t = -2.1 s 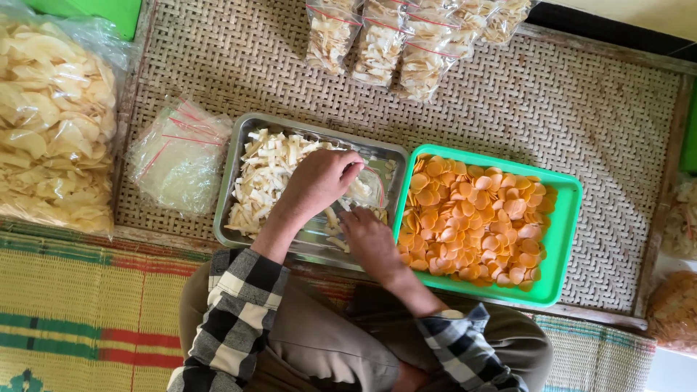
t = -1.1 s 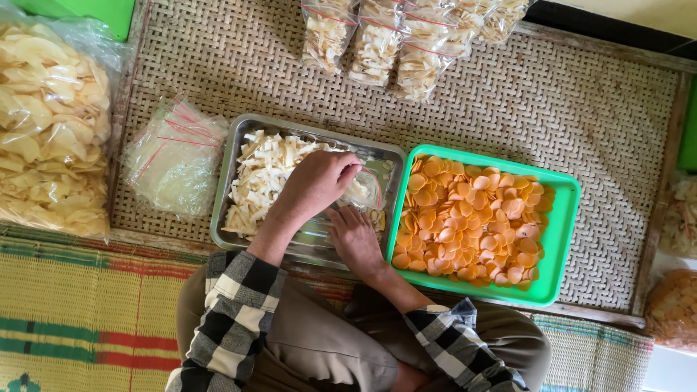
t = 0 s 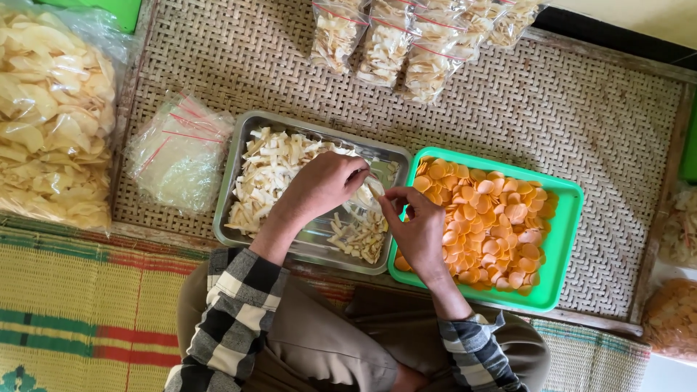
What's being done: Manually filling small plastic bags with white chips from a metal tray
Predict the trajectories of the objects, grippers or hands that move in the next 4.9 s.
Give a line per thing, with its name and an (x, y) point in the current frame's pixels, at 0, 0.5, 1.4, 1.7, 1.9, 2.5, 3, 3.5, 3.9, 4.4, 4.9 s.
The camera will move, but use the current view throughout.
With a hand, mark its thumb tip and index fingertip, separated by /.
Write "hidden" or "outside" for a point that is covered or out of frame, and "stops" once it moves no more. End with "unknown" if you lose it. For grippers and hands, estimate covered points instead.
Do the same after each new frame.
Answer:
small clear zip bag with red seal: (365, 196) (362, 192) (365, 188) (364, 189) (364, 187) (363, 187) (363, 187) (362, 187) (361, 190) (363, 186) (359, 183)
left hand: (361, 174)/(362, 178) (354, 167)/(356, 171) (354, 166)/(353, 171) (356, 169)/(356, 172) (356, 169)/(360, 171) (353, 164)/(353, 167) (354, 164)/(353, 169) (351, 162)/(351, 169) (357, 171)/(359, 176) (352, 163)/(353, 168) (348, 157)/(350, 165)
right hand: (381, 198)/(386, 197) (381, 247)/(376, 241) (355, 225)/(361, 231) (388, 197)/(385, 198) (375, 196)/(375, 195) (355, 241)/(350, 227) (335, 231)/(342, 222) (348, 242)/(350, 249) (369, 196)/(371, 194) (372, 231)/(377, 231) (351, 224)/(352, 223)

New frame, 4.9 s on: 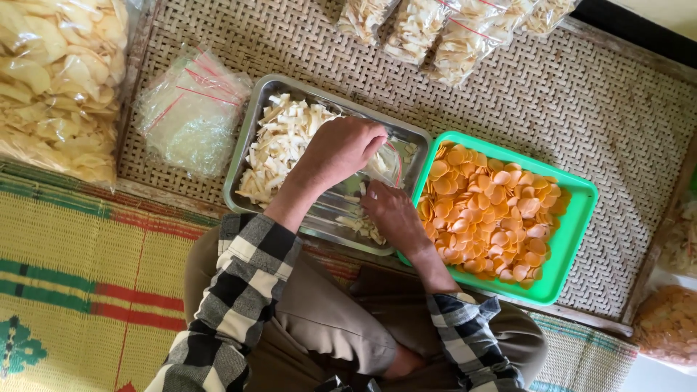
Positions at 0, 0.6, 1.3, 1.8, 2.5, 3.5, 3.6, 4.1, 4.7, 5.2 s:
left hand: (375, 138)/(376, 146) (380, 147)/(382, 154) (380, 147)/(378, 153) (376, 141)/(376, 146) (378, 138)/(374, 147) (387, 155)/(386, 161) (388, 155)/(387, 160) (389, 156)/(386, 160) (384, 147)/(381, 149) (387, 151)/(384, 149)
right hand: (367, 207)/(368, 206) (400, 176)/(407, 173) (425, 173)/(424, 169) (360, 205)/(362, 194) (355, 202)/(361, 200) (400, 182)/(399, 180) (396, 180)/(398, 181) (405, 209)/(401, 198) (348, 227)/(343, 214) (320, 193)/(321, 187)

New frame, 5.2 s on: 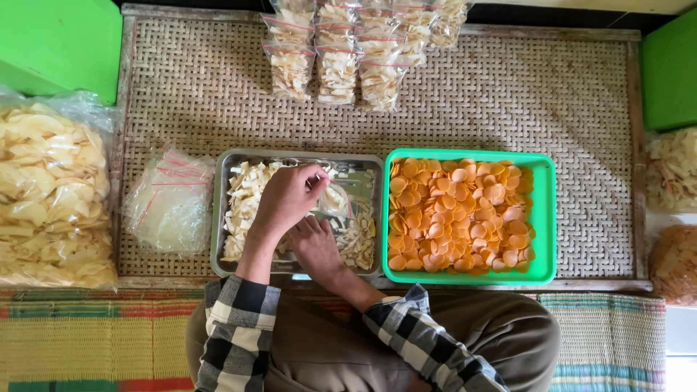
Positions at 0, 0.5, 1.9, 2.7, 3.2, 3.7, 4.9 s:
small clear zip bag with red seal: (334, 203) (336, 202) (332, 204) (329, 211) stops
left hand: (327, 183)/(325, 183) (328, 184)/(327, 184) (320, 189)/(323, 189) (325, 191)/(329, 191) (327, 196)/(330, 195) (314, 198)/(318, 189) (318, 197)/(321, 199)
right hand: (291, 237)/(289, 232) (318, 248)/(318, 244) (359, 209)/(363, 204) (353, 211)/(354, 211) (345, 211)/(344, 212) (355, 224)/(351, 221) (356, 205)/(356, 200)

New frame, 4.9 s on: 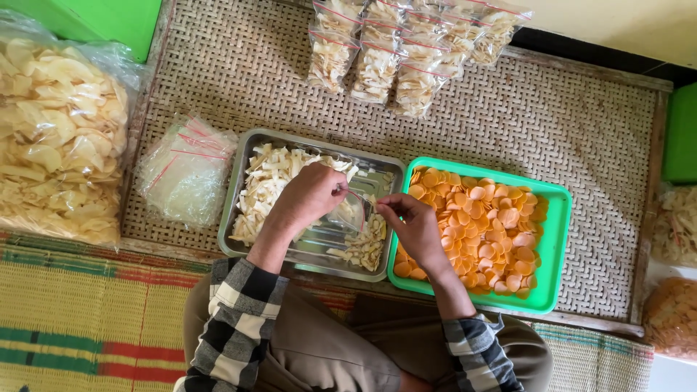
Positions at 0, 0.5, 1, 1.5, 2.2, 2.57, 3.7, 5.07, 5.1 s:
right hand: (378, 209)/(378, 204) (360, 215)/(359, 210) (404, 203)/(404, 196) (366, 239)/(362, 222) (381, 212)/(382, 204) (382, 199)/(381, 190) (337, 252)/(338, 244) (384, 238)/(380, 229) (382, 238)/(377, 230)

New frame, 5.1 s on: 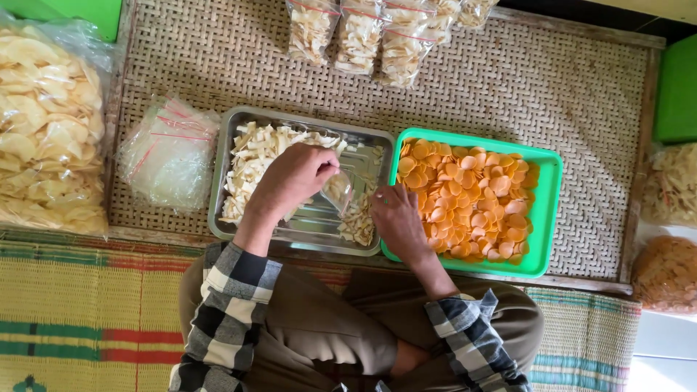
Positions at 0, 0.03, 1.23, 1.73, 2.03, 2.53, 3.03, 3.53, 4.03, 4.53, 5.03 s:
small clear zip bag with red seal: (337, 191) (336, 189) (345, 194) (334, 193) (328, 189) (322, 189) (328, 187) (339, 189) (344, 193) stops
left hand: (331, 168)/(335, 174) (330, 167)/(333, 173) (346, 176)/(350, 180) (332, 172)/(333, 174) (321, 171)/(325, 172) (319, 169)/(318, 175) (324, 166)/(323, 171) (334, 171)/(334, 177) (342, 172)/(343, 179) stops
right hand: (373, 211)/(369, 202) (372, 211)/(367, 203) (359, 197)/(362, 191) (374, 203)/(370, 198) (361, 207)/(349, 192) (350, 206)/(352, 209) (354, 202)/(349, 192) (365, 205)/(370, 194) (361, 197)/(369, 184) (358, 195)/(362, 189) (362, 189)/(358, 179)

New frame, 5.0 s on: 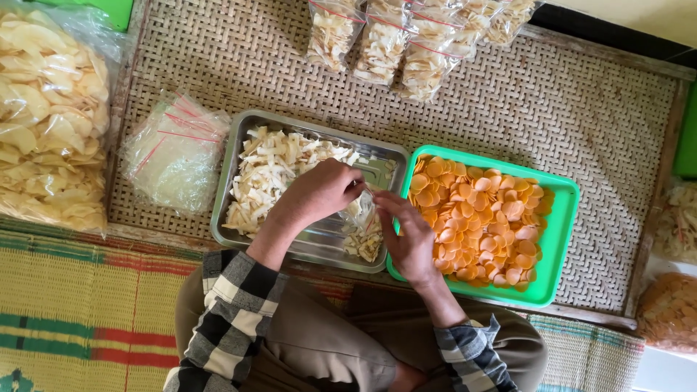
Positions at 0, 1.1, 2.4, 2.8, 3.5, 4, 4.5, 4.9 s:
small clear zip bag with red seal: (357, 208) (346, 202) (358, 207) (340, 206) (347, 200) (351, 206) stops
left hand: (359, 187)/(357, 193) (343, 174)/(339, 187) (360, 186)/(364, 188) (346, 182)/(350, 184) (340, 177)/(338, 182) (352, 182)/(351, 185) (360, 186)/(358, 187) (356, 183)/(357, 186)
right hand: (377, 207)/(375, 197) (362, 228)/(358, 219) (376, 201)/(377, 200) (379, 214)/(379, 201) (373, 223)/(369, 220) (383, 207)/(386, 199) (371, 209)/(374, 200) (410, 200)/(412, 189)

